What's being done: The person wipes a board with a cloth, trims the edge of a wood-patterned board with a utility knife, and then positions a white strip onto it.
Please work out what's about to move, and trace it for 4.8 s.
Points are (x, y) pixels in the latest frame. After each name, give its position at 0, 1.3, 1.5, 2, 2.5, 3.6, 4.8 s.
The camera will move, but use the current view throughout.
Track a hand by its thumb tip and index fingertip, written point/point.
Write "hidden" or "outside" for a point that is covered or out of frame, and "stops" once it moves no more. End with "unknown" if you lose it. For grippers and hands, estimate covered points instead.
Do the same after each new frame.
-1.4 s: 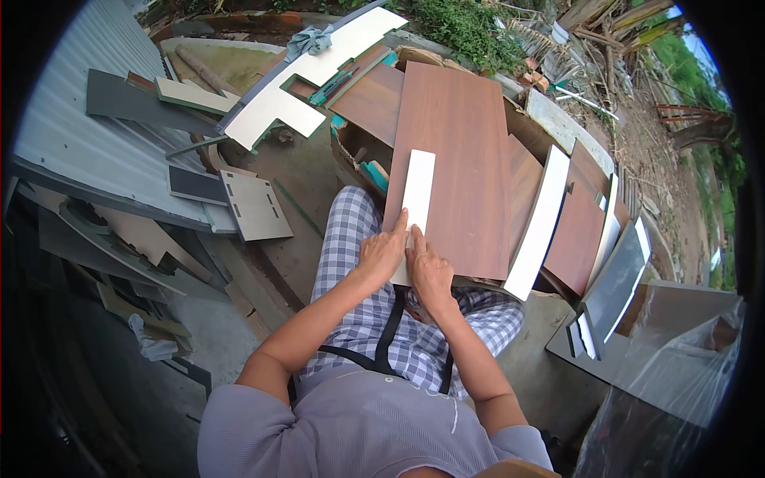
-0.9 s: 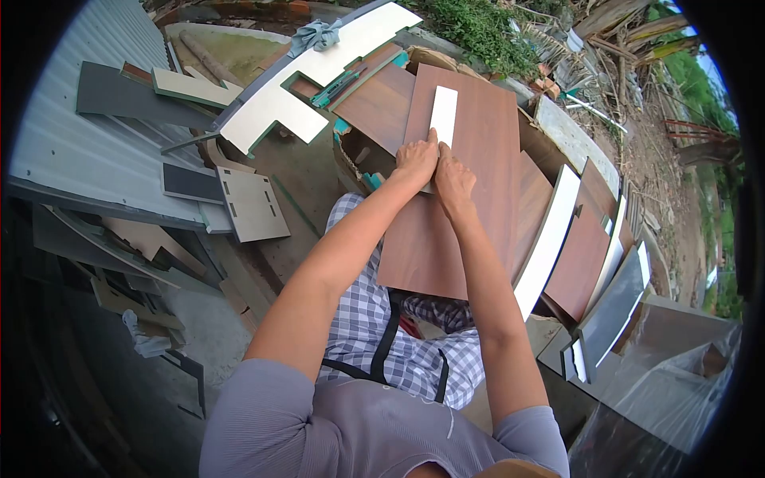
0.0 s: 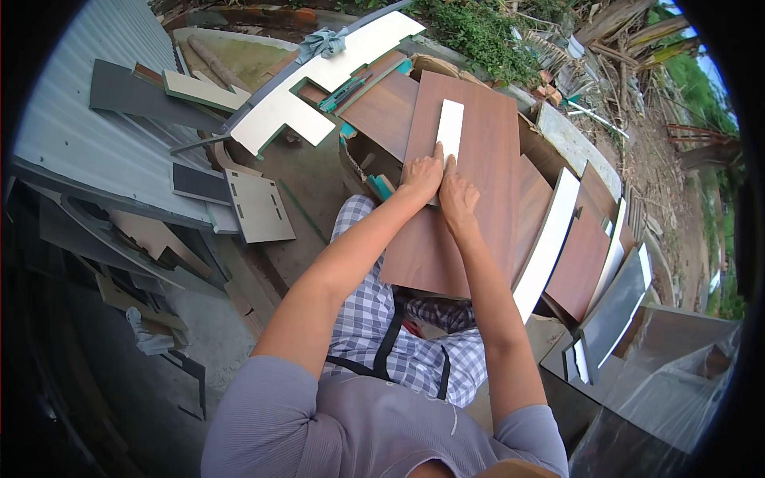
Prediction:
white rectangular strip: (446, 147) (428, 127) (434, 111) (436, 120) (441, 240) (449, 127) (464, 255)
left hand: (436, 163)/(434, 143) (422, 140)/(418, 124) (428, 122)/(424, 108) (427, 133)/(426, 117) (432, 263)/(430, 235) (445, 137)/(440, 122) (456, 281)/(453, 251)
right hand: (447, 177)/(454, 158) (431, 150)/(436, 135) (435, 133)/(441, 118) (437, 145)/(446, 125) (435, 272)/(451, 250) (449, 148)/(457, 132) (466, 281)/(479, 260)

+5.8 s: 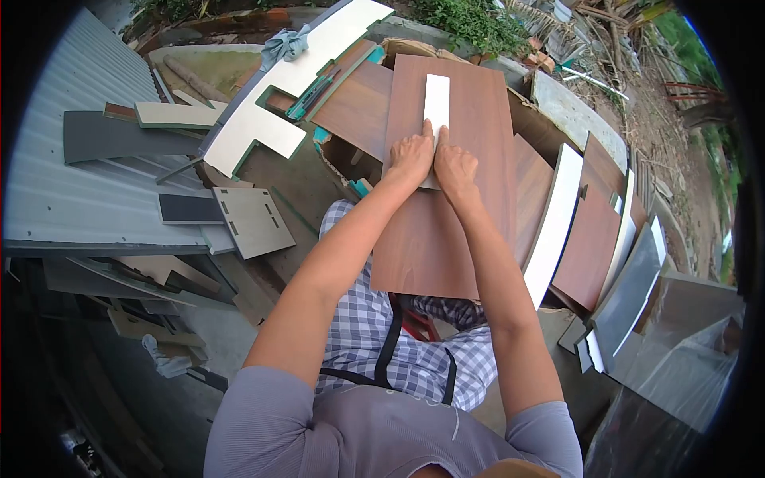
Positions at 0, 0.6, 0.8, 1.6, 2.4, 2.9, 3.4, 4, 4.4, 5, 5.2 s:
white rectangular strip: (435, 125) (439, 100) (448, 127) (462, 259) (448, 141) (452, 99) (470, 147) (480, 252) (464, 229) (471, 143) (476, 120)
left hand: (424, 143)/(421, 121) (429, 113)/(426, 95) (437, 145)/(435, 123) (456, 289)/(448, 257) (440, 158)/(435, 136) (449, 111)/(440, 95) (459, 169)/(456, 143) (474, 279)/(468, 248) (459, 253)/(452, 224) (456, 160)/(457, 138) (465, 132)/(464, 116)
right hand: (442, 151)/(448, 127) (445, 120)/(451, 100) (455, 153)/(460, 129) (468, 293)/(479, 265) (457, 163)/(461, 142) (460, 120)/(463, 101) (478, 174)/(481, 151) (483, 285)/(497, 256) (471, 262)/(479, 233) (472, 167)/(481, 146) (475, 139)/(485, 123)

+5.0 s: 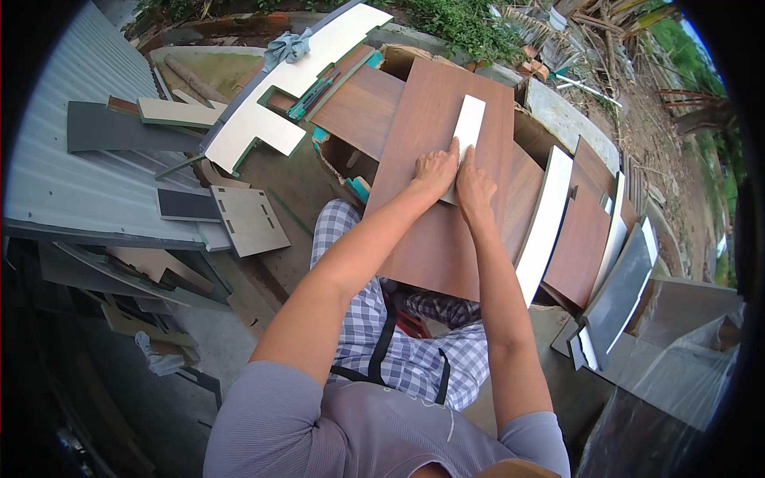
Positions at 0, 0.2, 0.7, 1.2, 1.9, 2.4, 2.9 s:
white rectangular strip: (464, 143) (469, 122) (472, 107) (469, 219) (482, 183) (490, 118) (489, 112)
left hand: (449, 160)/(450, 139) (458, 134)/(458, 118) (465, 115)/(458, 103) (462, 239)/(463, 212) (476, 199)/(475, 178) (485, 126)/(482, 115) (485, 120)/(483, 107)
right hand: (465, 166)/(474, 147) (468, 141)/(478, 125) (472, 119)/(483, 118) (468, 245)/(484, 231) (480, 206)/(490, 187) (492, 133)/(495, 120) (487, 125)/(501, 117)

